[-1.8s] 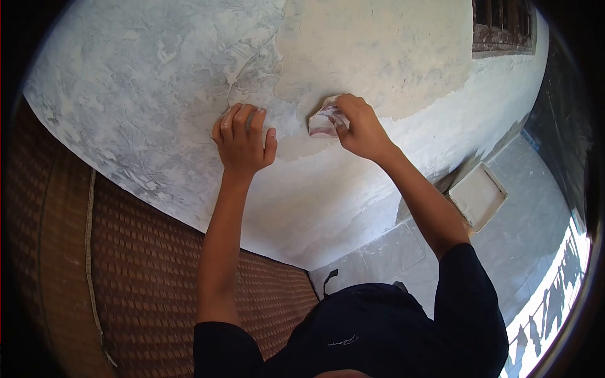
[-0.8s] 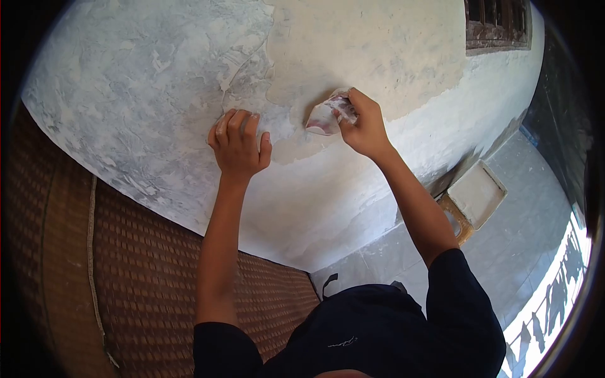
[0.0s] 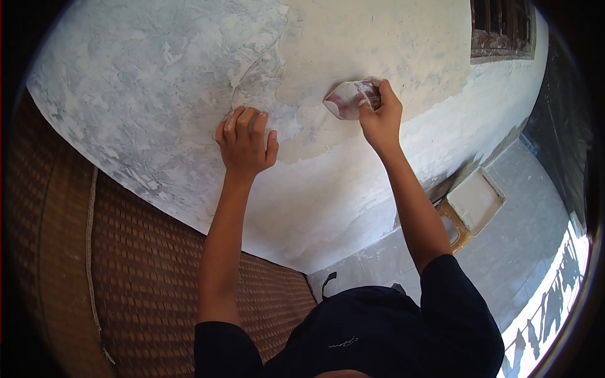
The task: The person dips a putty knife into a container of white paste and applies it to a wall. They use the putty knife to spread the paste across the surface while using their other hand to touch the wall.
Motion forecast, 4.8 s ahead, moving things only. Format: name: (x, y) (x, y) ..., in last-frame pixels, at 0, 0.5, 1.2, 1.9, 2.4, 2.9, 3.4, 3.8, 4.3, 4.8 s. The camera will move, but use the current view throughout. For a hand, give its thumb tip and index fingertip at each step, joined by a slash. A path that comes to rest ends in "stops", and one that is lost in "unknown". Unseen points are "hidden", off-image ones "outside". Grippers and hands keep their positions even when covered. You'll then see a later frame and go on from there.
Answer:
paste-covered flat putty scraper: (351, 99) (369, 113) (435, 161) (465, 206) (480, 211) (482, 200) (474, 202) (469, 205) (466, 206) (465, 207)
left hand: (270, 131)/(265, 114) (272, 128)/(266, 113) (402, 171)/(408, 157) (441, 201)/(447, 189) (445, 204)/(448, 194) (455, 202)/(454, 194) (457, 209)/(452, 205) (458, 213)/(449, 214) (455, 203)/(448, 212) (456, 209)/(449, 215)
right hand: (358, 103)/(361, 92) (383, 108)/(386, 101) (444, 161)/(447, 157) (474, 208)/(475, 205) (486, 216)/(488, 212) (488, 203)/(489, 198) (480, 203)/(479, 198) (475, 207)/(473, 201) (469, 205)/(469, 201) (469, 207)/(466, 201)

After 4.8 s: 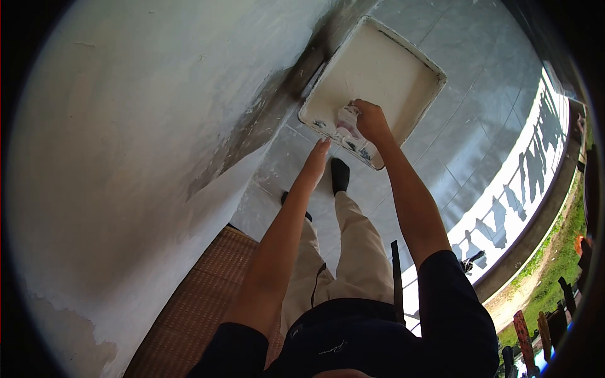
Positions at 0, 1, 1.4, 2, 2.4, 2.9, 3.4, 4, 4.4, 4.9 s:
paste-covered flat putty scraper: (349, 120) (354, 133) (368, 138) (366, 141) (357, 138) (310, 143) (198, 220) (132, 338) (120, 353) (126, 362)
left hand: (326, 139)/(324, 136) (325, 140)/(327, 141) (322, 144)/(325, 146) (326, 147)/(329, 148) (320, 149)/(324, 150) (263, 162)/(284, 157) (163, 234)/(190, 208) (119, 320)/(126, 297) (114, 336)/(116, 314) (119, 349)/(123, 333)
right hand: (360, 114)/(351, 103) (367, 125)/(359, 114) (383, 131)/(377, 118) (379, 134)/(371, 122) (369, 131)/(363, 118) (327, 135)/(320, 123) (215, 222)/(206, 203) (141, 347)/(124, 334) (131, 360)/(114, 349) (139, 366)/(127, 359)

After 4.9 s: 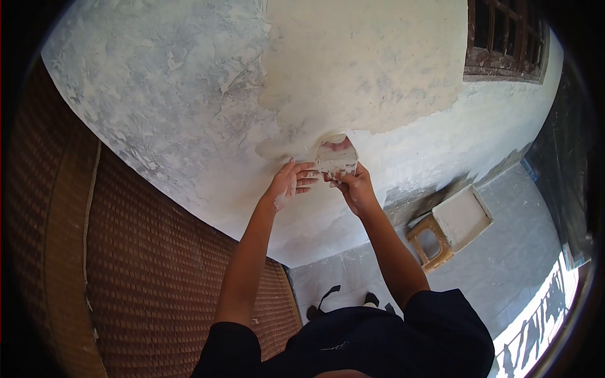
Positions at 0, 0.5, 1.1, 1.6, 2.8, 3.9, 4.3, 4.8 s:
paste-covered flat putty scraper: (336, 157) (289, 165) (250, 132) (253, 129) (280, 114) (305, 103) (279, 122) (288, 129)
left hand: (292, 157)/(314, 165) (238, 148)/(259, 156) (222, 113)/(220, 95) (223, 116)/(221, 95) (223, 76)/(221, 58) stops
right hand: (336, 173)/(333, 160) (275, 180)/(278, 183) (232, 148)/(233, 145) (231, 142)/(231, 140) (299, 119)/(300, 108) (311, 113)/(317, 102) (295, 127)/(300, 117) (299, 132)/(307, 132)

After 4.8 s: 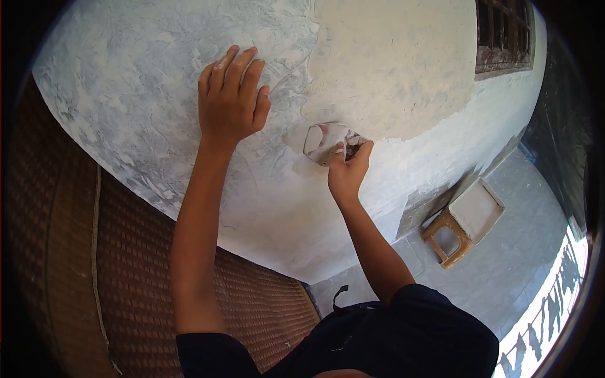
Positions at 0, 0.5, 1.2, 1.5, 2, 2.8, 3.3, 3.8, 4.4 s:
paste-covered flat putty scraper: (329, 143) (347, 155) (320, 149) (334, 152) (323, 153) (337, 144) (315, 110) (349, 81) (312, 141)
left hand: (261, 85)/(260, 62) (262, 83)/(260, 61) (260, 83)/(259, 63) (261, 83)/(259, 62) (260, 82)/(259, 62) (256, 82)/(256, 62) (255, 82)/(256, 62) (255, 82)/(255, 62) (262, 105)/(262, 80)
right hand: (342, 145)/(350, 144) (355, 155)/(363, 155) (334, 154)/(343, 152) (344, 156)/(353, 153) (334, 157)/(344, 154) (351, 152)/(352, 139) (343, 109)/(329, 100) (367, 95)/(359, 79) (339, 132)/(326, 124)

